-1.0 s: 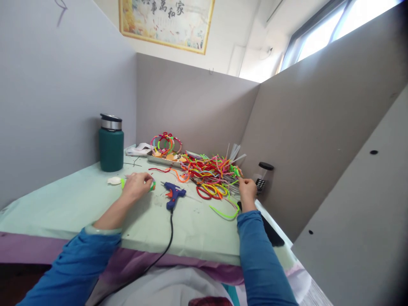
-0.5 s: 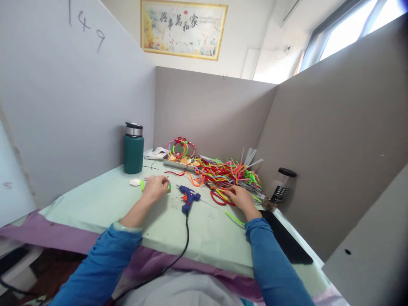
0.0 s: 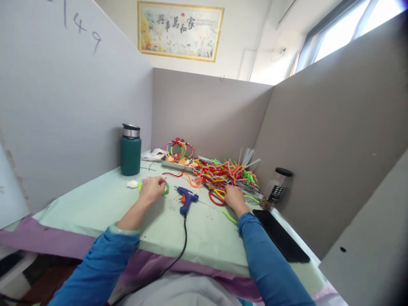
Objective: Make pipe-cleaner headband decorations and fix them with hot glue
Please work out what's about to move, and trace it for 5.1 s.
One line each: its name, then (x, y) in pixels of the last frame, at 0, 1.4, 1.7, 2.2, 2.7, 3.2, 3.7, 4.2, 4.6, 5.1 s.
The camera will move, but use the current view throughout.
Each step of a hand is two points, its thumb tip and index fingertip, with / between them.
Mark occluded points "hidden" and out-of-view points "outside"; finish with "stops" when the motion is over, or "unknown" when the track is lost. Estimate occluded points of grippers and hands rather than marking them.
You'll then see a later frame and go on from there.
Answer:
left hand: (164, 183)/(165, 185) (164, 183)/(166, 185) (165, 183)/(166, 185) (164, 181)/(165, 183) (158, 174)/(159, 174) stops
right hand: (227, 193)/(226, 191) (233, 177)/(230, 174) (239, 183)/(234, 183) (238, 175)/(238, 173) (220, 187)/(221, 187) (217, 188)/(218, 187) (227, 183)/(225, 184) (230, 189)/(228, 188) (232, 180)/(231, 183) (256, 176)/(251, 176)

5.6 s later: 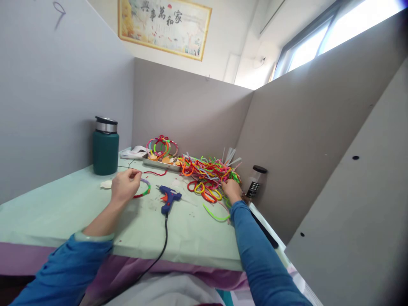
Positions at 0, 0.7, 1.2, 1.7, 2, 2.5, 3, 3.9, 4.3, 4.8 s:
golden yellow pipe cleaner: hidden (207, 185) (196, 185) (183, 174) (182, 172) (181, 166) (187, 169) (197, 185) (217, 174) hidden
left hand: (139, 174)/(140, 175) (130, 170)/(132, 170) (132, 168)/(133, 168) (183, 182)/(183, 184) (181, 182)/(178, 186) (178, 180)/(181, 185) (173, 177)/(179, 180) (181, 191)/(182, 192) (177, 186)/(177, 189) (163, 176)/(166, 174)
right hand: (223, 185)/(224, 186) (209, 181)/(209, 183) (198, 184)/(197, 184) (182, 187)/(184, 186) (182, 183)/(182, 185) (197, 176)/(193, 180) (202, 177)/(198, 179) (211, 184)/(211, 190) (225, 176)/(222, 179) (208, 198)/(210, 200)

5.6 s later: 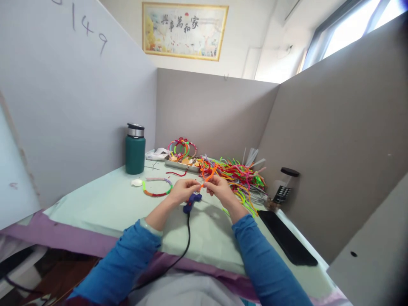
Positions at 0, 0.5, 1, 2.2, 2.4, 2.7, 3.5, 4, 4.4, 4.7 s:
orange pipe cleaner: (209, 178) (212, 177) (208, 180) (209, 184) (209, 183) (204, 183) (205, 182) (207, 182) (207, 180) (203, 183)
left hand: (200, 187)/(200, 190) (200, 185)/(198, 191) (196, 186)/(197, 186) (196, 183)/(194, 186) (195, 186)/(197, 183) (196, 189)/(197, 191) (196, 180)/(193, 186) (196, 186)/(198, 187) (197, 187)/(197, 190) (196, 180)/(192, 185)
right hand: (204, 183)/(207, 184) (203, 181)/(206, 183) (202, 184)/(202, 185) (199, 186)/(198, 187) (203, 187)/(202, 187) (201, 190)/(201, 192) (197, 186)/(198, 187) (203, 188)/(205, 191) (206, 182)/(208, 186) (201, 185)/(204, 187)

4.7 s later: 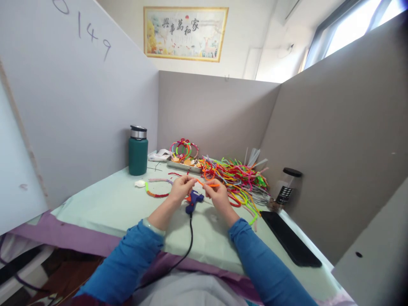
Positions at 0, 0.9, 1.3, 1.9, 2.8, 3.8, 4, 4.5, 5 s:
orange pipe cleaner: (205, 184) (207, 186) (209, 183) (203, 185) (209, 184) (205, 188) (207, 187) (207, 184) (196, 183)
right hand: (203, 185)/(206, 187) (206, 188)/(206, 190) (210, 183)/(211, 187) (201, 187)/(202, 189) (211, 182)/(213, 185) (208, 190)/(209, 192) (209, 188)/(208, 190) (210, 184)/(211, 187) (198, 186)/(201, 189)

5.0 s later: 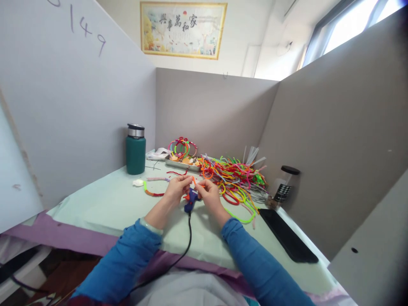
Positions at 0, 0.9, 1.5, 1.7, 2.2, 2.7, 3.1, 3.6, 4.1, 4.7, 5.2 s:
orange pipe cleaner: (194, 182) (203, 184) (195, 180) (199, 180) (200, 184) (200, 181) (200, 180) (200, 188) (199, 184) stops
left hand: (195, 178)/(193, 182) (198, 188)/(198, 191) (194, 177)/(193, 181) (197, 180)/(197, 181) (197, 186)/(196, 189) (198, 182)/(195, 185) (197, 179)/(198, 181) (198, 190)/(200, 190) (198, 182)/(197, 185) (199, 186)/(200, 184) (198, 183)/(197, 187)
right hand: (197, 185)/(199, 188) (207, 182)/(208, 188) (198, 184)/(200, 188) (205, 181)/(206, 185) (204, 185)/(205, 187) (203, 182)/(206, 187) (206, 182)/(208, 187) (204, 188)/(205, 191) (204, 184)/(206, 188) stops

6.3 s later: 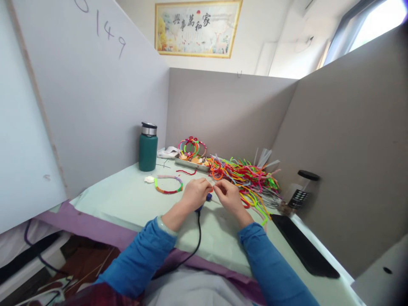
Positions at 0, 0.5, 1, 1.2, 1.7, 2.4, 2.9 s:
orange pipe cleaner: (212, 187) (210, 187) (208, 183) (208, 182) (210, 184) (209, 183) (206, 181)
left hand: (210, 187)/(210, 190) (209, 186)/(209, 188) (206, 182)/(207, 183) (207, 181)/(207, 183) (211, 185)/(208, 188) (211, 185)/(208, 186) (209, 184)/(205, 183)

